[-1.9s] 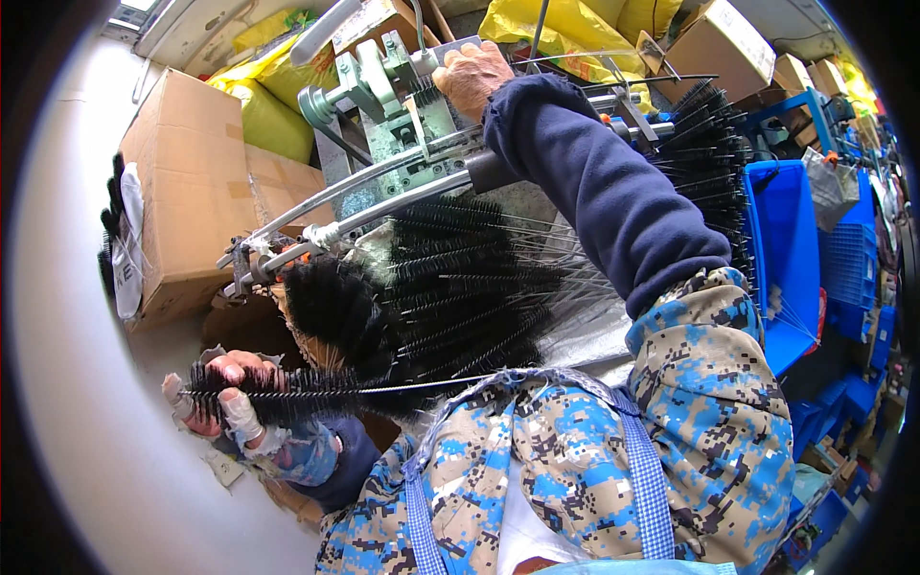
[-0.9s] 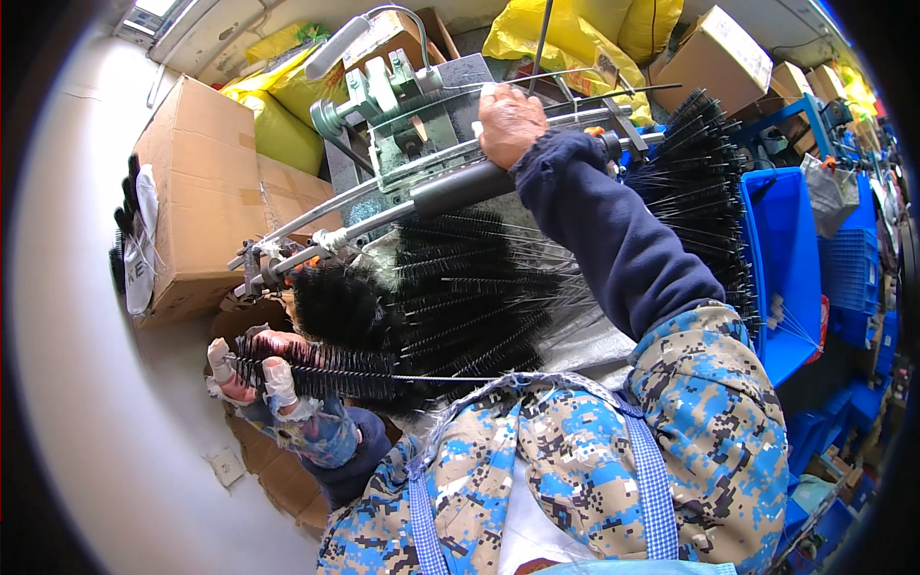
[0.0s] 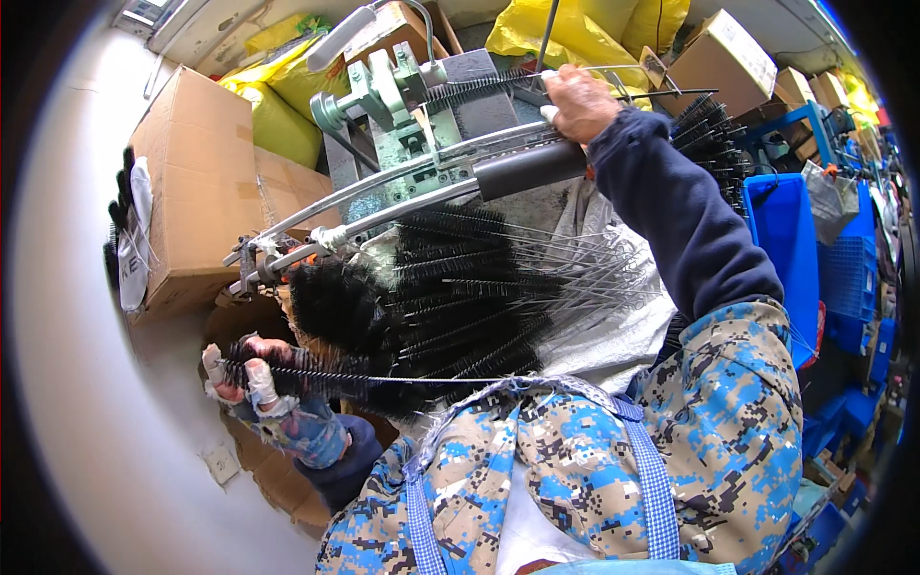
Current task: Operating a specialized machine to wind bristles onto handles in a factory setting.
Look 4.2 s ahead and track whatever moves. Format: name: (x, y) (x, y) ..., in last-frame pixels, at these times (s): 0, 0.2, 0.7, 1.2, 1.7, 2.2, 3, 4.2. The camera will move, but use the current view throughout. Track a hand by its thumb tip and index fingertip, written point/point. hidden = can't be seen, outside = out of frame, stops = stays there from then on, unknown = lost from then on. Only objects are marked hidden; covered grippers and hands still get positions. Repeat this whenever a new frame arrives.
black bristle brush with wire handle: (496, 82) (503, 80) (499, 223) hidden hidden hidden hidden hidden
black bristle brush with wire handle: (345, 377) (365, 365) (370, 363) (527, 129) (459, 94) (455, 94) (454, 96) (425, 107)
black bristle brush with wire handle: hidden hidden hidden hidden hidden (349, 291) (247, 417) (313, 387)
sliding carriage with black cylindrical grip: (529, 170) (500, 181) (500, 181) (500, 181) (500, 181) (500, 181) (500, 181) (446, 196)
left hand: (254, 367)/(212, 353) (256, 356)/(233, 332) (264, 348)/(254, 322) (361, 341)/(327, 299) (382, 339)/(358, 302) (388, 337)/(370, 297) (236, 402)/(223, 390) (210, 381)/(233, 329)
right hand: (550, 103)/(554, 80) (577, 64)/(581, 40) (572, 236)/(560, 194) (501, 181)/(490, 142) (472, 107)/(468, 100) (480, 105)/(477, 98) (474, 99)/(469, 91) (477, 125)/(482, 102)

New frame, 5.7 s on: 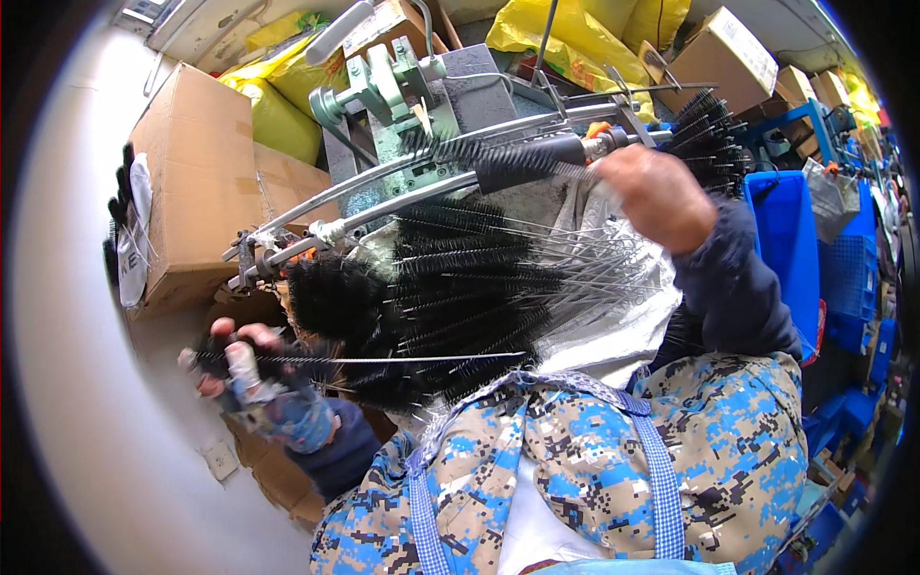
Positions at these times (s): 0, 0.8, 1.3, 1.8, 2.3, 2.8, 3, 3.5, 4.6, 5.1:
black bristle brush with wire handle: (323, 361) (456, 89) (453, 92) (478, 84) (507, 78) (422, 102) (399, 111) (481, 83) (507, 214) hidden
black bristle brush with wire handle: hidden hidden (354, 272) (318, 341) (331, 379) (347, 373) (349, 368) (340, 373) (382, 373) (467, 232)
sliding carriage with black cylindrical grip: (530, 164) (530, 164) (530, 164) (530, 164) (533, 163) (439, 189) (401, 203) (501, 170) stops
left hand: (232, 363)/(223, 332) (390, 305)/(363, 263) (394, 313)/(364, 269) (309, 333)/(290, 314) (217, 381)/(185, 340) (248, 362)/(223, 331) (251, 362)/(226, 331) (247, 365)/(215, 343) (276, 368)/(230, 338) (343, 298)/(293, 262)
right hand: (602, 188)/(598, 172) (483, 94)/(479, 86) (485, 100)/(482, 93) (484, 80)/(479, 76) (545, 105)/(557, 74) (465, 121)/(478, 97) (435, 134)/(440, 111) (528, 108)/(530, 82) (598, 236)/(591, 224) (494, 235)/(484, 209)

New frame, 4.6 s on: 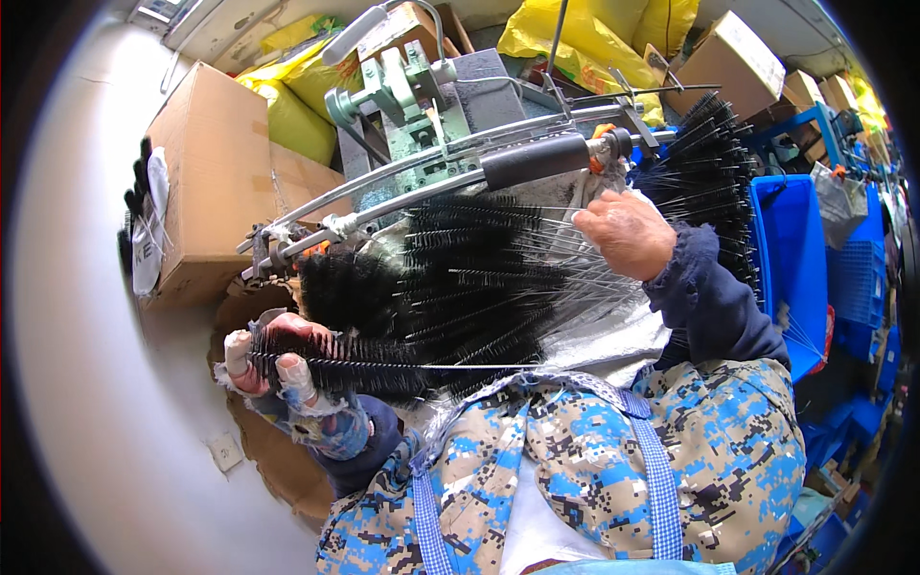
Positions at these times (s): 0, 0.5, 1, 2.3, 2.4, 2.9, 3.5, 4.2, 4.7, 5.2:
black bristle brush with wire handle: (385, 365) (468, 229) hidden (462, 97) (462, 97) (461, 96) (467, 90) (505, 80) (460, 95) (395, 120)
black bristle brush with wire handle: hidden hidden hidden (252, 417) (256, 415) (322, 386) (343, 384) (354, 384) (361, 377) (356, 385)
sliding carriage with black cylindrical grip: (535, 161) (535, 161) (535, 161) (535, 161) (535, 161) (535, 161) (535, 161) (529, 161) (472, 178) (394, 210)
left hand: (282, 358)/(239, 329) (349, 294)/(301, 259) (342, 296)/(292, 278) (193, 474)/(157, 467) (192, 467)/(155, 463) (232, 376)/(234, 331) (254, 369)/(235, 329) (271, 371)/(260, 327) (288, 364)/(251, 319) (287, 365)/(233, 326)
right hand: (599, 235)/(592, 224) (495, 232)/(485, 207) unknown

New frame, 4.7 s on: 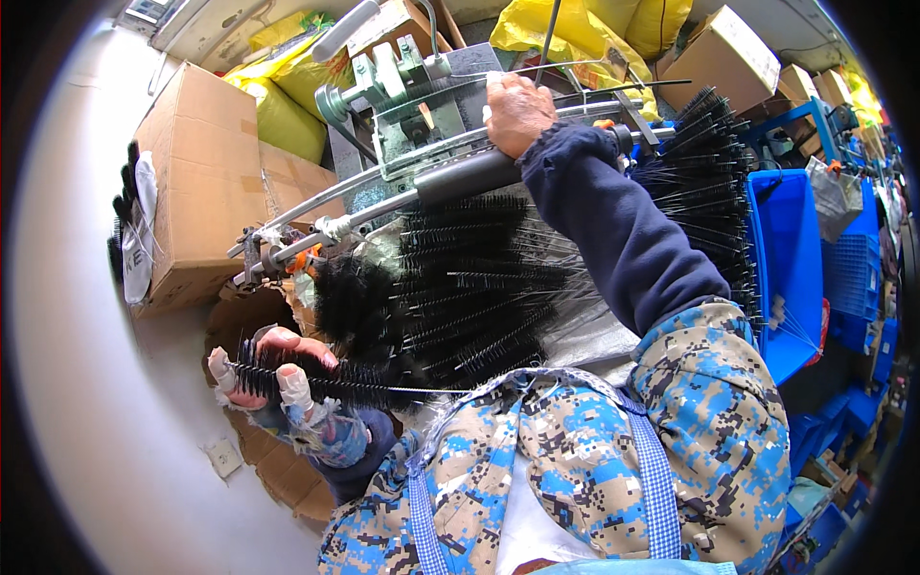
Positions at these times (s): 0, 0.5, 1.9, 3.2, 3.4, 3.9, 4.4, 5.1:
black bristle brush with wire handle: (453, 91) (386, 117) hidden hidden hidden hidden hidden hidden
black bristle brush with wire handle: (359, 385) (354, 393) (435, 331) (455, 90) (450, 91) (451, 87) (501, 75) (465, 85)
black bristle brush with wire handle: hidden hidden hidden (352, 271) (353, 270) (346, 308) (309, 354) (312, 355)
sliding carriage with black cylindrical grip: (467, 177) (387, 210) (513, 163) (513, 163) (513, 163) (513, 163) (535, 159) (482, 172)
left hand: (284, 375)/(243, 329) (283, 376)/(226, 337) (361, 312)/(319, 279) (382, 315)/(360, 271) (382, 313)/(362, 273) (361, 318)/(349, 286) (289, 347)/(255, 314) (304, 342)/(262, 319)
right hand: (493, 110)/(499, 85) (424, 135)/(426, 115) (492, 334)/(467, 277) (480, 91)/(478, 84) (477, 93)/(473, 87) (484, 79)/(479, 75) (551, 99)/(560, 69) (508, 109)/(514, 87)

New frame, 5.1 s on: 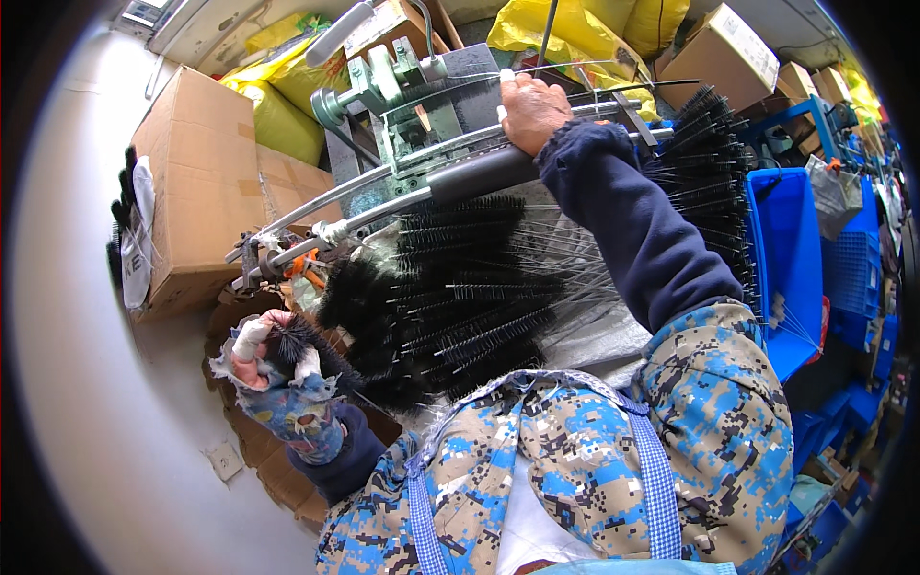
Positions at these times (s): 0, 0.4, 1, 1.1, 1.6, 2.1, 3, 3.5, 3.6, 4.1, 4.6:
black bristle brush with wire handle: (467, 85) (396, 111) (502, 74) (499, 76) (533, 213) hidden hidden hidden hidden hidden hidden
black bristle brush with wire handle: (313, 356) (281, 385) (257, 413) (317, 382) (339, 359) (485, 100) (462, 96) (455, 94) (449, 95) (453, 86) (494, 78)
black bristle brush with wire handle: hidden hidden hidden hidden hidden hidden (231, 423) (341, 382) (342, 381) (364, 367) (363, 357)
sliding carriage with black cylindrical grip: (483, 175) (398, 204) (532, 161) (520, 165) (520, 165) (520, 165) (520, 165) (520, 165) (520, 165) (520, 165) (528, 160)
left hand: (305, 343)/(263, 321) (253, 381)/(192, 364) (170, 450)/(162, 415) (219, 400)/(189, 370) (243, 368)/(205, 352) (347, 293)/(313, 270) (186, 454)/(159, 447) (244, 372)/(201, 342) (248, 367)/(205, 337) (273, 349)/(211, 322) (279, 333)/(225, 310)
right hand: (510, 109)/(516, 87) (436, 127)/(440, 110) (561, 101)/(564, 74) (571, 63)/(576, 43) (635, 225)/(615, 195) (506, 97)/(501, 90) (490, 103)/(487, 98) (485, 99)/(481, 91) (483, 101)/(479, 93) (477, 84)/(473, 81) (546, 103)/(555, 70)

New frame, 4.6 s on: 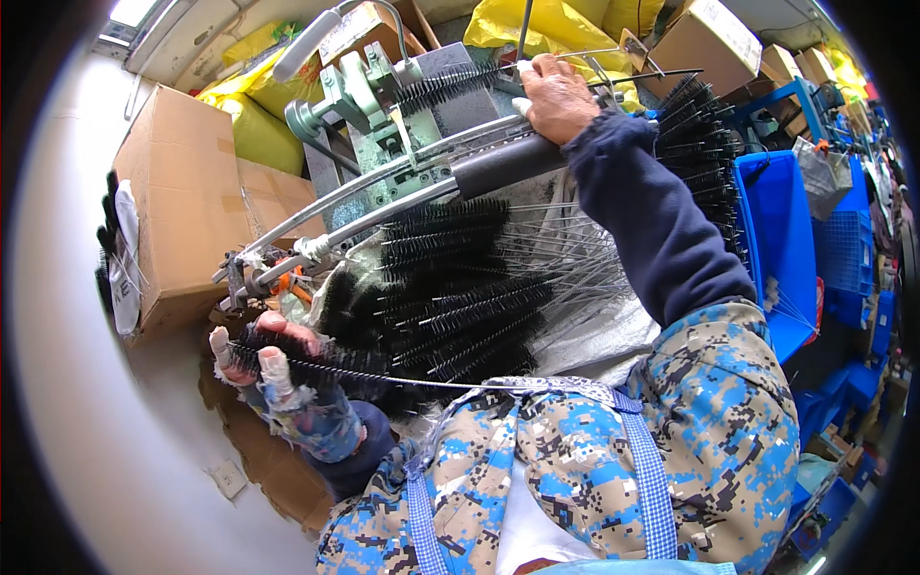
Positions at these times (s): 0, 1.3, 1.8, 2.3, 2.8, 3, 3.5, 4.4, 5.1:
black bristle brush with wire handle: (471, 79) (477, 78) (515, 131) hidden hidden hidden hidden hidden hidden
black bristle brush with wire handle: (352, 374) (357, 380) (322, 395) (460, 162) (433, 96) (431, 97) (433, 97) (471, 78) (461, 83)
black bristle brush with wire handle: hidden hidden hidden hidden hidden (339, 288) (339, 286) (332, 313) (324, 343)
sliding carriage with black cylindrical grip: (507, 165) (480, 177) (480, 177) (480, 177) (480, 177) (480, 177) (480, 177) (502, 169) (481, 178)
left hand: (266, 356)/(212, 335) (269, 361)/(219, 347) (238, 389)/(200, 375) (379, 332)/(320, 289) (372, 338)/(353, 296) (383, 336)/(358, 291) (377, 332)/(348, 290) (373, 349)/(355, 306) (336, 354)/(312, 329)
right hand: (525, 101)/(533, 68) (531, 76)/(535, 56) (605, 138)/(593, 129) (472, 158)/(469, 149) (462, 94)/(453, 86) (463, 94)/(454, 86) (465, 96)/(459, 90) (524, 86)/(528, 57) (507, 106)/(512, 83)

